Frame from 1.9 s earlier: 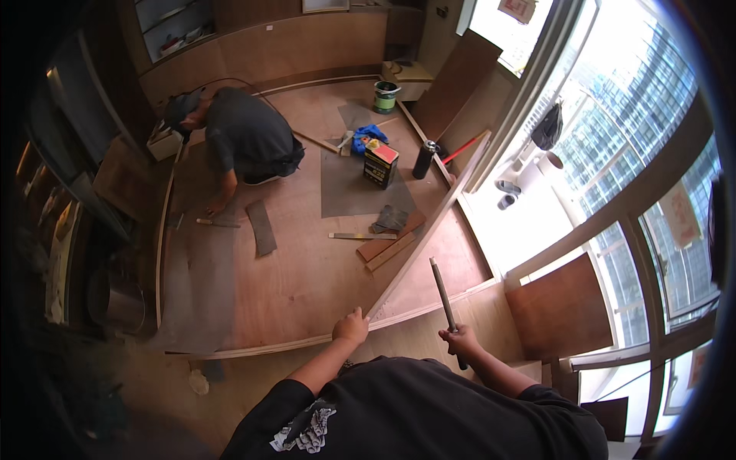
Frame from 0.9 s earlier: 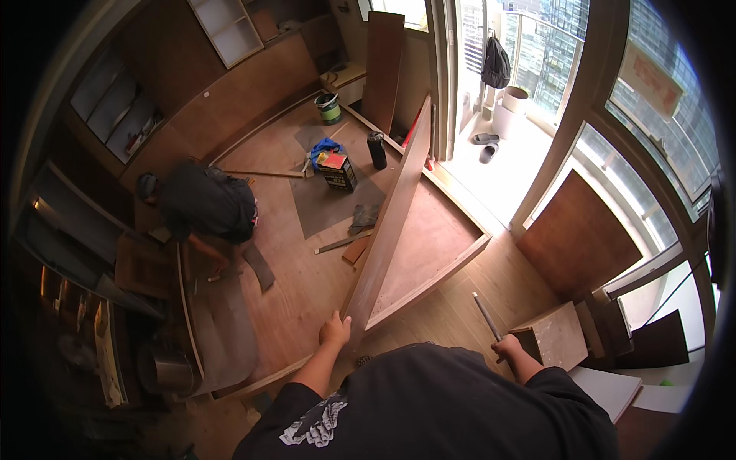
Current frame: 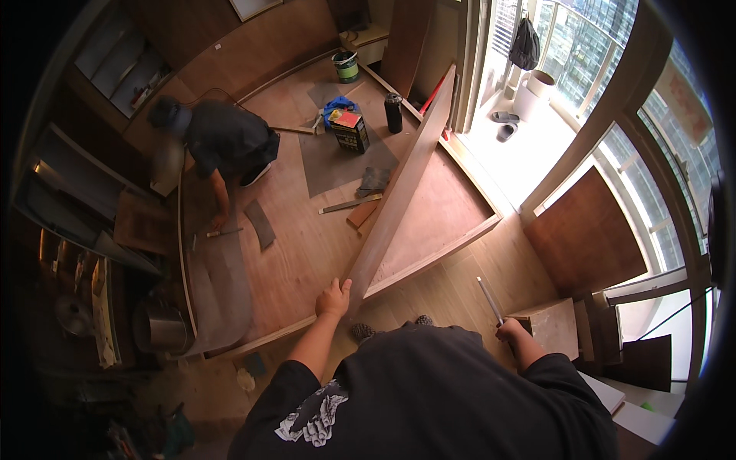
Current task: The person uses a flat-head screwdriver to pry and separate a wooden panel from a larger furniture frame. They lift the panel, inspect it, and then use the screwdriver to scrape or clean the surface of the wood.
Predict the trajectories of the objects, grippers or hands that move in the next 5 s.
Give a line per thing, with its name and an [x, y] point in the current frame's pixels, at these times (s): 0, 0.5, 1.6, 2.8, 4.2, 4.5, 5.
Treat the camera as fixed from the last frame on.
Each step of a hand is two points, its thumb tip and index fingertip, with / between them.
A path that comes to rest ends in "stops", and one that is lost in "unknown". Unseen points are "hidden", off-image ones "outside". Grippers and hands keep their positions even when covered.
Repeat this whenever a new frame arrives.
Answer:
long brown wooden panel: [408, 182] [411, 178] [416, 177] [387, 208] [374, 201] [382, 187] [383, 206]
flat metal file with black handle: [497, 313] [495, 315] [496, 316] [491, 281] hidden [434, 420] [408, 451]
left hand: [349, 280]/[338, 286] [347, 287]/[338, 275] [352, 285]/[343, 274] [349, 309]/[338, 311] [347, 319]/[361, 299] [344, 317]/[353, 295] [340, 322]/[352, 298]
right hand: [495, 336]/[497, 329] [493, 339]/[496, 338] [494, 336]/[497, 339] [498, 305]/[503, 305] [430, 395]/[435, 399] [418, 430]/[422, 434] [392, 459]/outside

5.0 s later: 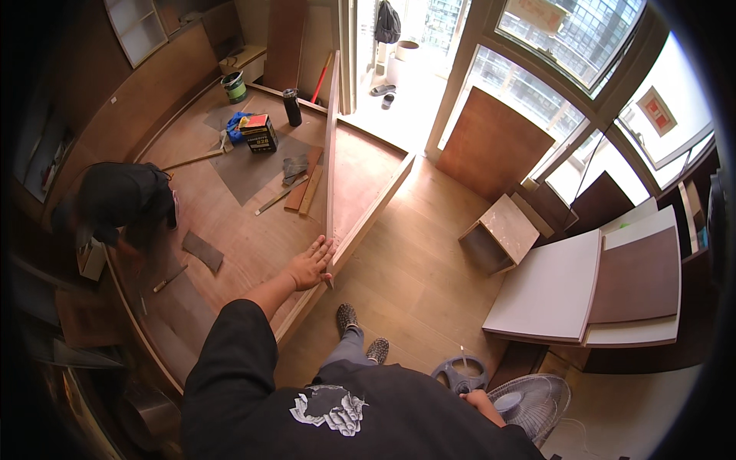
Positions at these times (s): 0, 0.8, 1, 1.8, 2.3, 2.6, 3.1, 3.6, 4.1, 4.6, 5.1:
long brown wooden panel: [332, 149] [338, 168] [332, 171] [339, 252] [347, 252] stops
flat metal file with black handle: [466, 379] [489, 266] [452, 293] [357, 295] [357, 297] [349, 301] [347, 297] [349, 286] [352, 282] [349, 290] [351, 292]
left hand: [335, 275]/[335, 247] [329, 270]/[338, 250] [336, 270]/[346, 252] [342, 205]/[343, 186] [353, 200]/[360, 192] [355, 200]/[360, 193] [357, 197]/[359, 190] [352, 193]/[356, 185] [356, 196]/[360, 188] [356, 194]/[359, 184] [353, 194]/[354, 182]
right hand: [459, 396]/[466, 400] [488, 260]/[461, 261] [461, 290]/[421, 293] [344, 309]/[344, 317] [342, 318]/[360, 300] [341, 321]/[352, 303] [341, 315]/[351, 296] [341, 305]/[350, 285] [342, 303]/[350, 282] [341, 312]/[349, 292] [342, 312]/[347, 293]

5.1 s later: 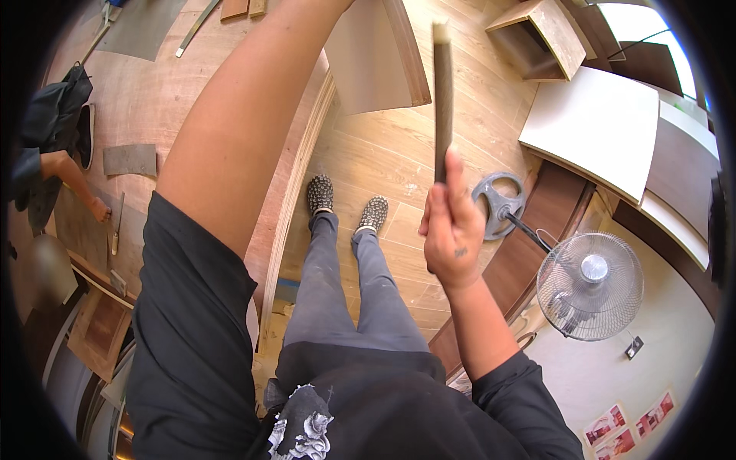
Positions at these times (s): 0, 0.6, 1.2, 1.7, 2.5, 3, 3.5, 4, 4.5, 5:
long brown wooden panel: [376, 48] [373, 52] [369, 53] [373, 54] [366, 46] [371, 43] [364, 18] outside outside outside
flat metal file with black handle: [443, 140] [432, 127] [440, 117] [438, 131] [444, 110] [441, 118] [439, 119] [428, 92] [430, 85] [433, 84]
left hand: outside outside outside outside outside outside outside [426, 21]/outside [442, 102]/[449, 52] [435, 114]/[448, 52]
right hand: [427, 188]/[440, 145] [426, 176]/[441, 132] [429, 156]/[444, 110] [429, 166]/[446, 121] [428, 162]/[444, 117] [433, 173]/[450, 126] [411, 128]/[424, 92] [388, 106]/[397, 94] [389, 111]/[395, 84] [392, 107]/[401, 97]

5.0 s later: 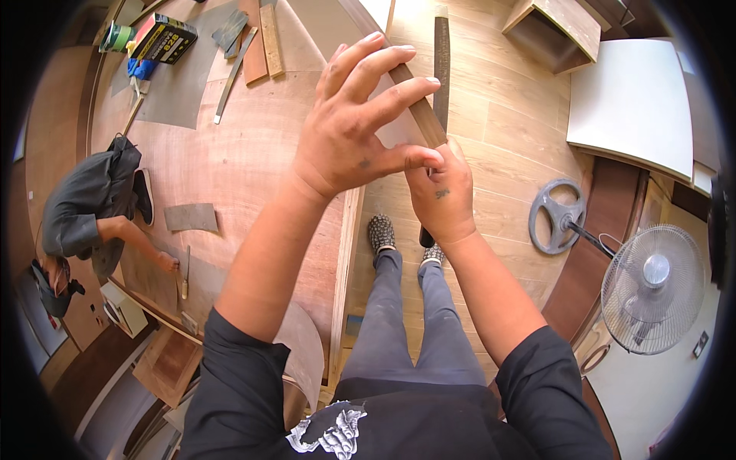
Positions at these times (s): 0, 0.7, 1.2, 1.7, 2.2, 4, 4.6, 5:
long brown wooden panel: [339, 23] [300, 13] [307, 26] [321, 53] [316, 57] [296, 59] [296, 57] [284, 48]
flat metal file with black handle: [440, 118] [416, 124] [403, 125] [398, 237] [379, 232] [465, 253] [454, 277] [460, 270]
left hand: [439, 156]/[434, 86] [407, 158]/[400, 117] [360, 56]/[286, 34] [298, 38]/[269, 43] [287, 40]/[266, 43] [277, 75]/[236, 70] [283, 90]/[236, 71] [288, 93]/[237, 67]
right hand: [406, 153]/[413, 140] [377, 174]/[384, 137] [375, 181]/[389, 134] [404, 290]/[408, 237] [391, 293]/[395, 233] [459, 261]/[468, 232] [447, 285]/[457, 258] [452, 279]/[463, 257]

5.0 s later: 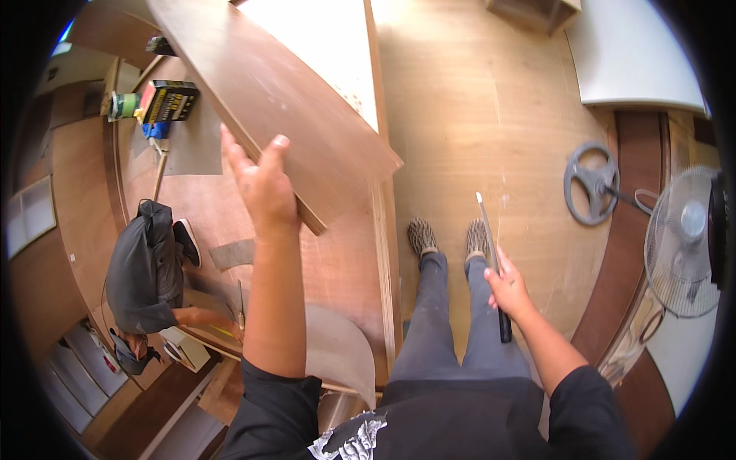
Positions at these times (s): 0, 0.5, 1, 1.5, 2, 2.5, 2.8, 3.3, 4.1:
long brown wooden panel: [267, 98] [218, 72] [212, 39] [217, 31] outside outside outside outside [200, 6]
flat metal file with black handle: [495, 262] [571, 287] [599, 187] [583, 38] [558, 3] outside outside outside outside
left hand: [281, 138]/[234, 123] [297, 145]/[248, 125] [296, 162]/[250, 144] [277, 137]/[260, 153] [241, 32]/[234, 52] outside/[203, 13] outside/[217, 7] outside [201, 17]/[194, 34]
right hand: [487, 273]/[496, 249] [563, 292]/[562, 290] [592, 206]/[596, 206] [583, 51]/[592, 57] [572, 23]/[578, 29] outside outside stops

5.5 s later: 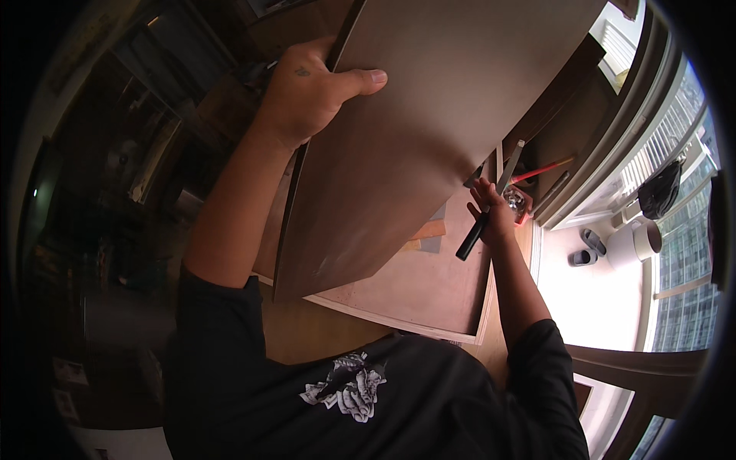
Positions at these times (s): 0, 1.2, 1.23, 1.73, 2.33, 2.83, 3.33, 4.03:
long brown wooden panel: [425, 127] [438, 187] [439, 191] [383, 201] [354, 293] [371, 303] [366, 304] [373, 299]
flat metal file with black handle: [493, 198] [566, 157] [571, 152] [524, 118] [420, 234] [407, 252] [409, 246] [411, 244]
left hand: [380, 74]/[381, 62] [344, 75]/[342, 43] [334, 78]/[332, 48] [265, 222]/[284, 204] [341, 338]/[359, 328] [354, 352]/[367, 340] [358, 347]/[370, 335] [359, 341]/[371, 333]
right hand: [493, 184]/[481, 180] [570, 138]/[555, 132] [573, 131]/[558, 126] [506, 118]/[502, 121] [416, 238]/[420, 244] [404, 257]/[411, 257] [406, 252]/[411, 251] [413, 250]/[415, 247]

